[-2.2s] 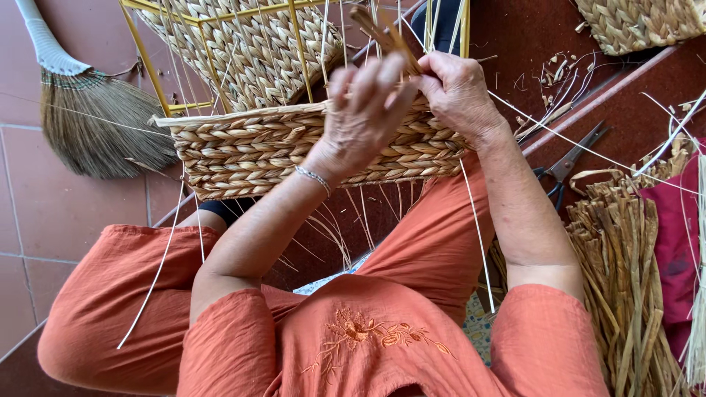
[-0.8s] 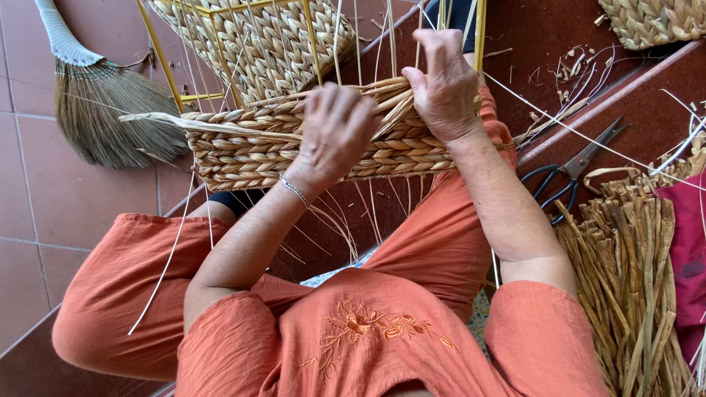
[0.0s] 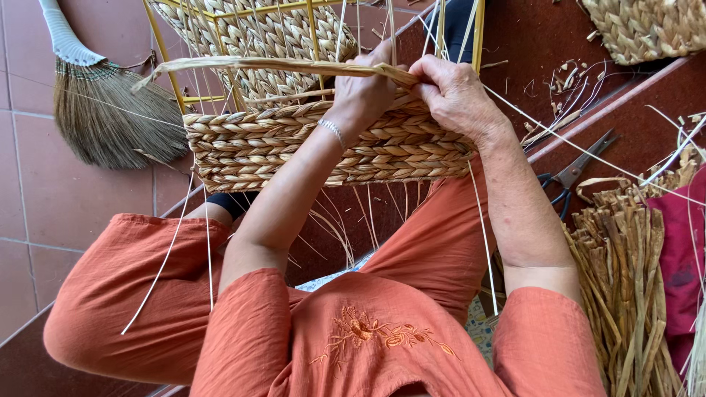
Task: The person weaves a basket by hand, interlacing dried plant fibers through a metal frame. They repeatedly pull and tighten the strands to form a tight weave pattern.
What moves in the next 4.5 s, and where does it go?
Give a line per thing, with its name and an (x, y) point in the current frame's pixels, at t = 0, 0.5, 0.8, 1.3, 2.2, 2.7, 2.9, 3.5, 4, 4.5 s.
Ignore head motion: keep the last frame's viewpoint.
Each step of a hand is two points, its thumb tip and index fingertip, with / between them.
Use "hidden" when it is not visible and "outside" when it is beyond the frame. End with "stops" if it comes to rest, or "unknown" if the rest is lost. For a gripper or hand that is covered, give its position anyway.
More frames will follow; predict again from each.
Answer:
woven basket on yellow metal frame: (329, 130) (331, 130) (333, 133) (331, 130) (333, 129) (335, 128) (337, 126) (348, 134) (358, 125) (356, 126)
left hand: (395, 62)/(387, 57) (364, 85)/(384, 88) (348, 101)/(341, 87) (363, 114)/(359, 110) (371, 74)/(369, 73) (357, 107)/(346, 69) (355, 109)/(344, 103) (351, 97)/(341, 100) (333, 84)/(328, 86) (340, 92)/(334, 91)
right hand: (415, 84)/(410, 78) (402, 78)/(402, 79) (398, 87)/(400, 92) (389, 81)/(382, 79) (390, 89)/(387, 84) (382, 96)/(382, 95) (384, 82)/(387, 89) (504, 113)/(502, 111) (593, 231)/(595, 232) (575, 215)/(581, 219)

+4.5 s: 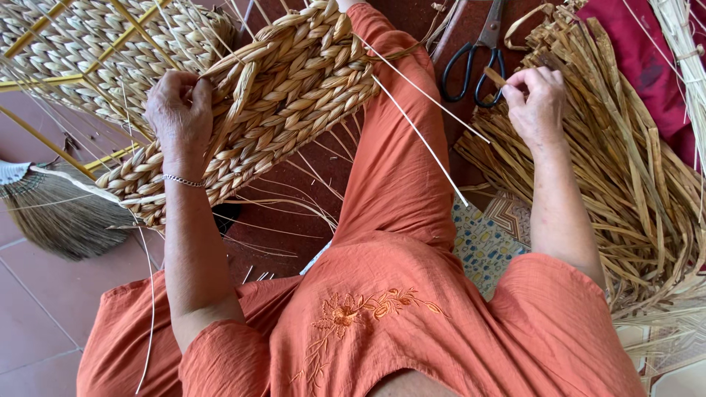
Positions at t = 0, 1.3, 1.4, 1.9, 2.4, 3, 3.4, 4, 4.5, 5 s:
woven basket on yellow metal frame: (243, 110) (231, 120) (229, 122) (218, 116) (230, 119) (227, 120) (226, 119) (228, 122) (227, 129) (237, 120)
dried plant fiber strand: (524, 97) (151, 100) (84, 142) (102, 145) (120, 162) (117, 151) (118, 158) (111, 162) (122, 176) (137, 162)
left hand: (203, 85)/(197, 87) (85, 79)/(76, 85) (155, 69)/(143, 78) (240, 58)/(223, 49) (234, 118)/(222, 118) (222, 67)/(223, 64) (193, 43)/(204, 52) (206, 94)/(176, 77) (193, 130)/(180, 141) (194, 135)/(183, 134)
right hand: (503, 88)/(509, 89) (250, 45)/(242, 32) (242, 48)/(238, 39) (245, 52)/(245, 49) (235, 37)/(222, 33) (236, 52)/(234, 52) (234, 44)/(229, 44) (233, 63)/(234, 65) (215, 44)/(203, 34) outside

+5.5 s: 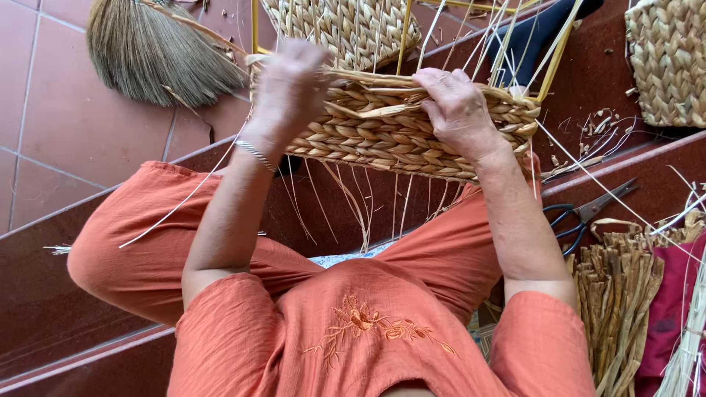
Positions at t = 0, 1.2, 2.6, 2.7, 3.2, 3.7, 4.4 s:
dried plant fiber strand: (320, 75) (308, 40) hidden hidden hidden hidden hidden
left hand: (332, 83)/(323, 65) (390, 90)/(410, 64) (415, 34)/(410, 36) (389, 45)/(395, 57) (360, 73)/(381, 67) (360, 50)/(379, 58) (366, 93)/(368, 89)
right hand: (428, 99)/(422, 77) (432, 79)/(433, 76) (430, 84)/(426, 78) (428, 84)/(427, 76) (420, 80)/(419, 81) (420, 83)/(418, 79) (417, 69)/(420, 73)

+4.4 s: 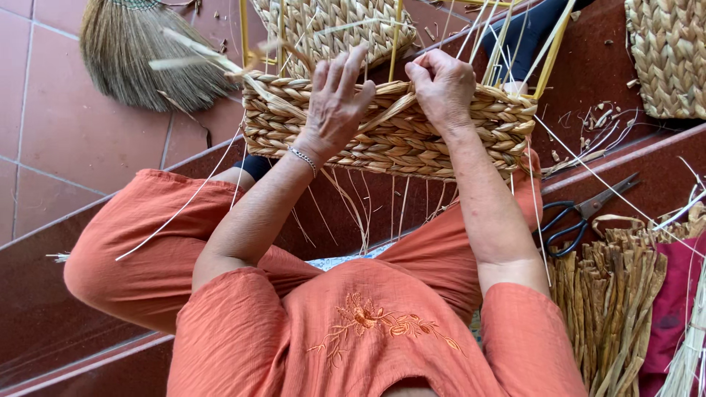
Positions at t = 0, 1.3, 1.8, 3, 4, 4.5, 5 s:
woven basket on yellow metal frame: (386, 119) (391, 121) (395, 117) (390, 119) (398, 121) stops
left hand: (361, 89)/(363, 84) (262, 119)/(254, 114) (335, 133)/(333, 116) (381, 62)/(373, 63) (332, 66)/(339, 75) (233, 39)/(262, 55) (342, 80)/(344, 80)
right hand: (412, 64)/(415, 68) (417, 74)/(419, 76) (413, 62)/(411, 63) (409, 77)/(409, 55) (552, 78)/(566, 71) (540, 80)/(558, 68) (394, 97)/(389, 83)

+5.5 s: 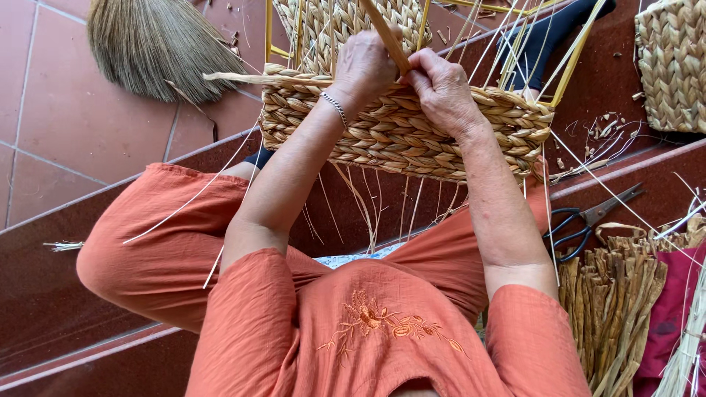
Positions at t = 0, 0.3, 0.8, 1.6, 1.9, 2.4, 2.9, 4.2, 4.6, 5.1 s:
woven basket on yellow metal frame: (406, 116) (410, 114) (410, 114) (411, 127) (400, 123) (418, 115) (428, 129) (414, 113) stops
dried plant fiber strand: hidden hidden hidden hidden (600, 309) (636, 300) (435, 169) (306, 73) (310, 74) (364, 23)
left hand: (396, 47)/(392, 43) (354, 61)/(373, 69) (356, 80)/(346, 76) (327, 80)/(324, 77) (310, 82)/(309, 80) (335, 65)/(329, 55) (383, 88)/(395, 81) (397, 74)/(386, 69) (335, 100)/(326, 98) (363, 57)/(369, 51)
right hand: (407, 71)/(403, 70) (404, 64)/(400, 61) (395, 63)/(399, 69) (616, 236)/(618, 233) (577, 256)/(585, 252) (630, 247)/(632, 246) (484, 77)/(481, 65) (405, 64)/(408, 64) (398, 53)/(386, 49) (398, 61)/(394, 62)

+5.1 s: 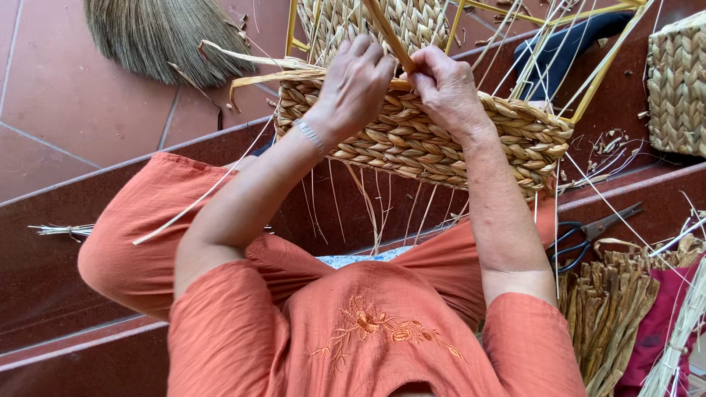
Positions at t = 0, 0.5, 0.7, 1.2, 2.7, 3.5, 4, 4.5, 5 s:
dried plant fiber strand: (381, 28) (361, 33) (335, 41) (316, 92) (330, 35) (297, 75) (272, 70) (299, 115) (234, 72)
left hand: (376, 61)/(382, 56) (352, 39)/(373, 58) (358, 45)/(379, 48) (348, 82)/(335, 76) (337, 54)/(362, 68) (329, 94)/(324, 91) (329, 125)/(323, 121) (297, 121)/(289, 119) (268, 76)/(247, 40)
right hand: (411, 69)/(407, 70) (406, 64)/(400, 64) (395, 69)/(391, 71) (395, 62)/(403, 51) (390, 69)/(394, 60) (374, 65)/(381, 78) (364, 42)/(373, 1) (486, 9)/(467, 8) (589, 123)/(602, 116)

